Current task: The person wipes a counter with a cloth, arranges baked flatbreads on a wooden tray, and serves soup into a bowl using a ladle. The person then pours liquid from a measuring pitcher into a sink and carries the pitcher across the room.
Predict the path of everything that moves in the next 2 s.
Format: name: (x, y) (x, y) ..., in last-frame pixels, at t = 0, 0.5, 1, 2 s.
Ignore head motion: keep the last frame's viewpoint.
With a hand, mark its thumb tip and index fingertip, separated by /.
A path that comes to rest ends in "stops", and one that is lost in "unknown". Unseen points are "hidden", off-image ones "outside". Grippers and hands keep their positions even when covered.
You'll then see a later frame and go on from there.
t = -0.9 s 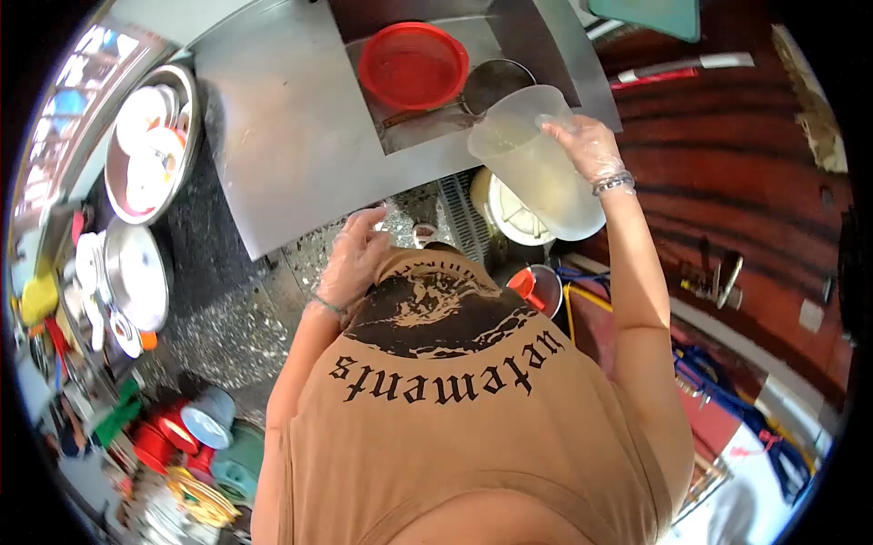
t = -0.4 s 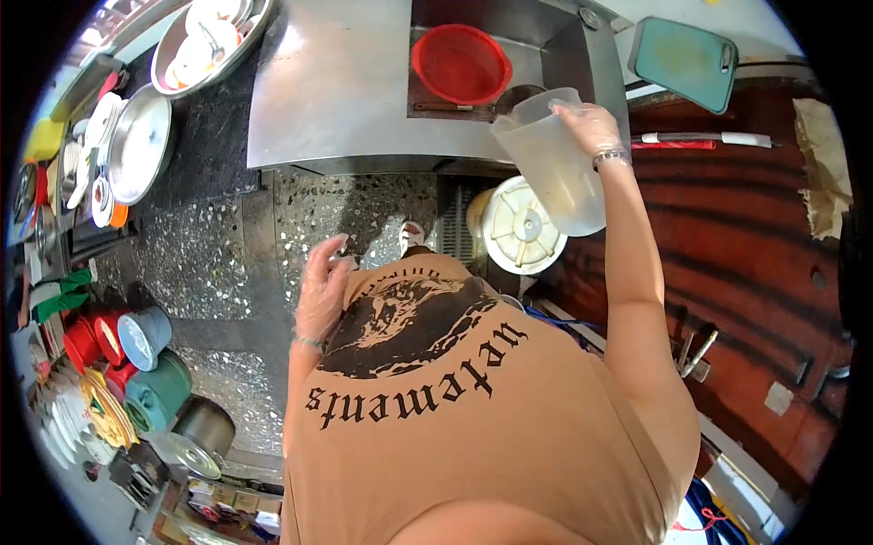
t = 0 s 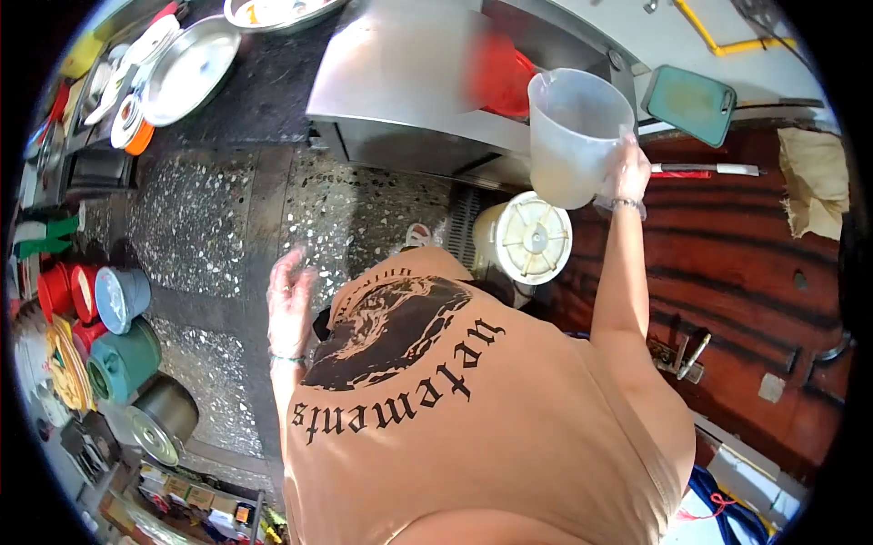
translucent plastic measuring pitcher: (578, 136) (191, 210) (87, 399) (84, 384)
left hand: (310, 276)/(302, 256) (192, 436)/(181, 424) (155, 480)/(151, 477) (124, 485)/(130, 483)
right hand: (623, 133)/(613, 144) (219, 177)/(227, 168) (65, 376)/(73, 375) (84, 399)/(80, 389)

